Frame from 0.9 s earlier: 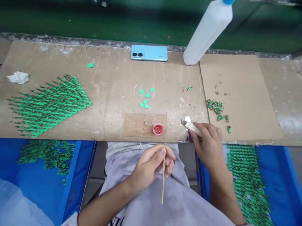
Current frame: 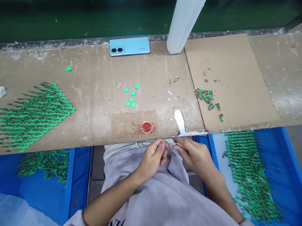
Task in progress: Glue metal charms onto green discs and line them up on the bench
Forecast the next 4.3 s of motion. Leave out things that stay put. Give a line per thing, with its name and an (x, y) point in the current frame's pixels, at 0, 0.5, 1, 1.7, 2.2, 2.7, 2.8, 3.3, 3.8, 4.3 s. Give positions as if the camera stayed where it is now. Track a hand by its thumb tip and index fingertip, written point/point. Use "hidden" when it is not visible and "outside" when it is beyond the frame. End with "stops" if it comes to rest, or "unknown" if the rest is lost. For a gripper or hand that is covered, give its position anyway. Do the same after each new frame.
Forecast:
white-handled utility knife: (178, 143) (173, 141) (171, 146) (170, 145) (173, 146) (175, 146) (182, 143) (175, 147) (178, 150) (180, 151)
green disc: hidden hidden hidden hidden (160, 149) (161, 152) (164, 154) hidden hidden hidden
left hand: (168, 140)/(168, 150) (168, 143)/(167, 154) (167, 144)/(166, 153) (167, 144)/(166, 153) (168, 146)/(168, 151) (170, 151)/(171, 158) (171, 151)/(173, 158) (169, 150)/(172, 161) (170, 149)/(174, 161) (170, 151)/(174, 161)
right hand: (175, 145)/(171, 141) (176, 141)/(171, 133) (171, 149)/(166, 143) (171, 146)/(168, 144) (173, 147)/(171, 146) (175, 146)/(173, 145) (180, 145)/(178, 143) (175, 146)/(175, 146) (176, 151)/(174, 150) (177, 149)/(175, 150)

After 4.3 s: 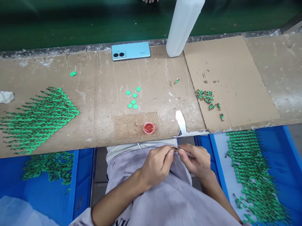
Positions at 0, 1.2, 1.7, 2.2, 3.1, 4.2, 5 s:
white-handled utility knife: (182, 151) (191, 151) (182, 154) (179, 151) (183, 145) (182, 126) (174, 132)
left hand: (172, 151)/(176, 161) (175, 150)/(176, 162) (175, 149)/(176, 160) (174, 151)/(175, 157) (171, 150)/(173, 153) (167, 148)/(173, 156) (121, 148)/(133, 156)
right hand: (179, 149)/(177, 150) (183, 147)/(181, 149) (181, 151)/(178, 152) (179, 148)/(179, 150) (178, 144)/(178, 145) (181, 126)/(183, 121) (142, 178)/(131, 179)

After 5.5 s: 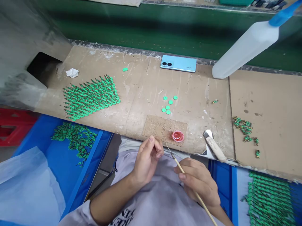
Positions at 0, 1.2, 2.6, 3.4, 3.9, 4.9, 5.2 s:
wooden glue applicator stick: (191, 185) (212, 140) (197, 135) (201, 158) (199, 156) (192, 161) (202, 170)
green disc: hidden (152, 136) (161, 141) (169, 144) (169, 144) (169, 146) (170, 150)
left hand: (156, 136)/(160, 149) (159, 138)/(161, 132) (166, 143)/(166, 138) (172, 148)/(174, 142) (172, 147)/(175, 142) (170, 148)/(175, 145) (170, 151)/(177, 148)
right hand: (184, 177)/(175, 178) (189, 135)/(188, 135) (183, 130)/(180, 137) (182, 150)/(177, 153) (181, 148)/(176, 152) (171, 150)/(171, 154) (177, 156)/(171, 154)

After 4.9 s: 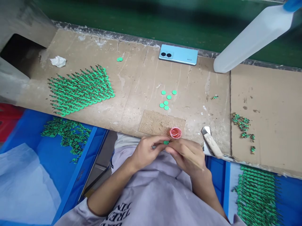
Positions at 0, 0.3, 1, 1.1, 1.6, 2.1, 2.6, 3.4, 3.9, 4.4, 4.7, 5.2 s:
wooden glue applicator stick: (190, 159) (201, 169) (203, 133) (198, 131) (197, 131) (211, 168) (207, 167) (269, 188) (265, 155) (206, 166) (201, 164) (203, 166)
green disc: (166, 143) (167, 147) (165, 146) (166, 147) (165, 146) (166, 148) (166, 149) (171, 146) (173, 149) (174, 154) (173, 156) (173, 165)
small metal charm with green accents: (253, 149) (253, 149) (253, 149) (253, 149) (253, 149) (253, 149) (253, 149) (253, 149) (219, 152) (181, 154) (177, 153) (178, 160)
left hand: (167, 145)/(172, 141) (167, 148)/(174, 145) (170, 151)/(169, 144) (169, 152)/(169, 144) (169, 151)/(169, 144) (169, 153)/(171, 145) (168, 153)/(172, 146) (170, 150)/(175, 146) (175, 154)/(176, 147) (177, 159)/(179, 151) (174, 158)/(176, 153) (178, 168)/(174, 165)
right hand: (168, 148)/(168, 152) (174, 154)/(169, 152) (183, 130)/(181, 134) (181, 128)/(178, 134) (181, 128)/(179, 134) (181, 158)/(176, 159) (179, 157)/(173, 160) (238, 163)/(224, 155) (249, 141)/(249, 147) (184, 153)/(187, 154) (179, 153)/(182, 154) (181, 158)/(181, 159)

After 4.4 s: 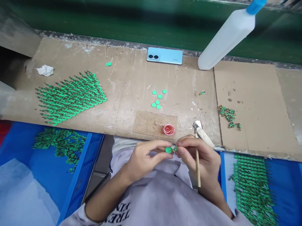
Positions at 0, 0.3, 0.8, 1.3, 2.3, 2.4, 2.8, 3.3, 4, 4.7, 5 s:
wooden glue applicator stick: (197, 157) (192, 156) (194, 157) (194, 158) (192, 159) (192, 161) (190, 158) (190, 157) (188, 156) stops
green disc: (168, 150) (168, 152) (168, 161) (168, 164) (168, 166) (168, 166) (167, 164) stops
small metal charm with green accents: (175, 149) (171, 149) (172, 156) (172, 158) (171, 160) (171, 160) (169, 158) (171, 158) (169, 158) stops
left hand: (171, 155)/(173, 147) (169, 154)/(171, 149) (172, 163)/(169, 161) (171, 166)/(171, 166) (171, 165)/(160, 167) (170, 164)/(158, 167) (166, 160)/(152, 168) (173, 164)/(158, 166) (167, 159)/(151, 167) (168, 160)/(157, 165) (165, 158)/(153, 166)
right hand: (177, 148)/(179, 148) (173, 149)/(174, 149) (174, 153)/(174, 154) (174, 156)/(174, 157) (172, 159)/(173, 159) (172, 160)/(173, 159) (169, 156)/(171, 153) (170, 156)/(172, 153) (168, 155)/(170, 153) stops

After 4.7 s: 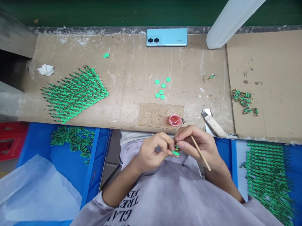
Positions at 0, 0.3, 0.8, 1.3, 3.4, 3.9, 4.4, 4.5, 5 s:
wooden glue applicator stick: (196, 145) (195, 146) (196, 142) (196, 142) hidden hidden hidden (218, 138) (218, 140)
left hand: (175, 151)/(164, 156) (172, 149)/(160, 157) (180, 152)/(170, 153) (180, 153)/(168, 153) (63, 83)/(62, 81) (63, 84)/(62, 82) (105, 75)/(109, 75) (134, 86)/(138, 82) (160, 100)/(163, 99)

